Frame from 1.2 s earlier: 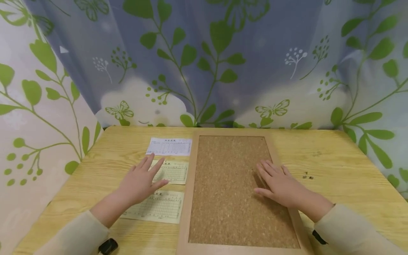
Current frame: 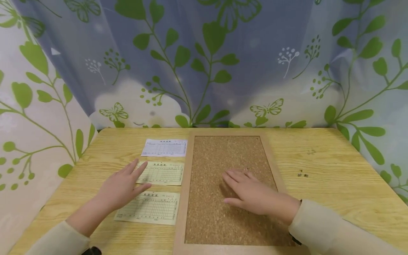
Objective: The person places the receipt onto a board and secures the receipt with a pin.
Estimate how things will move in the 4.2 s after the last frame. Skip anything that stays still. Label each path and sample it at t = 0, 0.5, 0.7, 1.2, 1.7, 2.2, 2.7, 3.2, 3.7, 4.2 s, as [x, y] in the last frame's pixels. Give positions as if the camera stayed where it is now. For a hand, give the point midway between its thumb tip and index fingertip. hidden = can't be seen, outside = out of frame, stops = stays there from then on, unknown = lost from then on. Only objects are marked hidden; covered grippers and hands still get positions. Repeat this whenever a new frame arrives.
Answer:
pale yellow receipt: [148, 208] [148, 208] [148, 208] [148, 208] [148, 208] [148, 208] [148, 208] [147, 206] [143, 199] [143, 192]
left hand: [152, 171] [147, 175] [147, 178] [142, 184] [139, 191] [139, 193] [134, 194] [130, 189] [127, 181] [125, 174]
right hand: [222, 184] [206, 191] [202, 190] [189, 194] [181, 197] [180, 201] [176, 206] [176, 207] [177, 204] [178, 195]

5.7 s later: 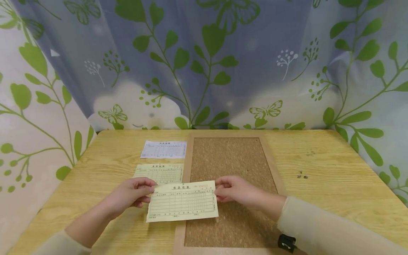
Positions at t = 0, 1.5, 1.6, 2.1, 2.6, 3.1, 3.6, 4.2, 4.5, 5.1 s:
pale yellow receipt: [183, 201] [210, 195] [211, 195] [216, 194] [222, 194] [227, 195] [228, 196] stops
left hand: [159, 184] [181, 186] [182, 188] [187, 190] [192, 190] [198, 187] [198, 188] [201, 187] [200, 187] [202, 191]
right hand: [213, 185] [235, 183] [236, 183] [240, 184] [247, 186] [250, 187] [250, 186] [251, 184] stops

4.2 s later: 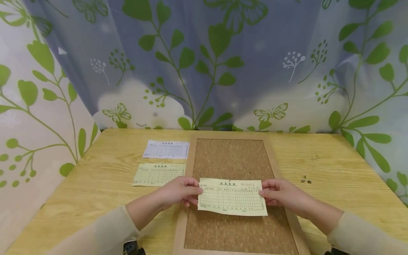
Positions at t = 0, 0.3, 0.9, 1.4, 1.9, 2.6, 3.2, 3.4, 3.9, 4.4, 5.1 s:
pale yellow receipt: [231, 197] [231, 196] [233, 197] [233, 192] [235, 188] [233, 179] [234, 174] [233, 174] [233, 170] [234, 167] [233, 163]
left hand: [203, 189] [202, 188] [204, 193] [204, 191] [205, 186] [205, 179] [206, 173] [208, 172] [207, 169] [208, 167] [208, 164]
right hand: [254, 188] [254, 188] [256, 187] [256, 185] [258, 181] [256, 174] [257, 171] [257, 170] [255, 167] [256, 165] [255, 161]

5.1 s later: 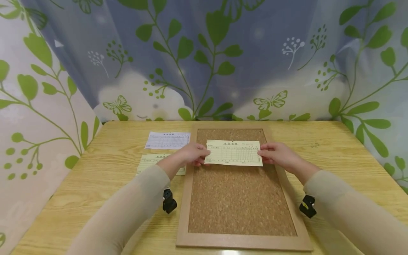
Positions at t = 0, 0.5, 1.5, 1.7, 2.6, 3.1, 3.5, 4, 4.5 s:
pale yellow receipt: [233, 153] [235, 149] [233, 144] [234, 144] [232, 140] stops
left hand: [209, 154] [211, 152] [211, 147] [212, 146] [210, 142] [210, 142] [213, 143] [212, 137] [206, 140]
right hand: [255, 150] [256, 146] [254, 142] [254, 141] [252, 137] [254, 144] stops

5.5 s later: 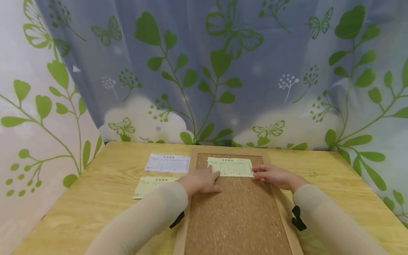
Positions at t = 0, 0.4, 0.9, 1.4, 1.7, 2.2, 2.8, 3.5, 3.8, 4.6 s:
right hand: [250, 170] [250, 169] [256, 166] [274, 168] [283, 168] [290, 172] [297, 176] [305, 184] [303, 188] [301, 192]

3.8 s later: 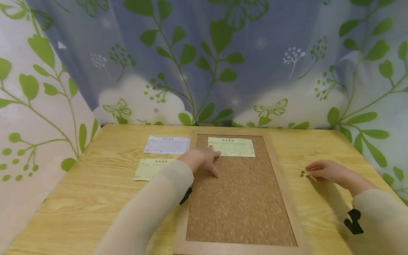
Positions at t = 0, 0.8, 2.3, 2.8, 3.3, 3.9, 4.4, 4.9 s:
small metal thumbtack: [308, 176] [307, 176] hidden [282, 160] [268, 151] [258, 146] [254, 145] [250, 142]

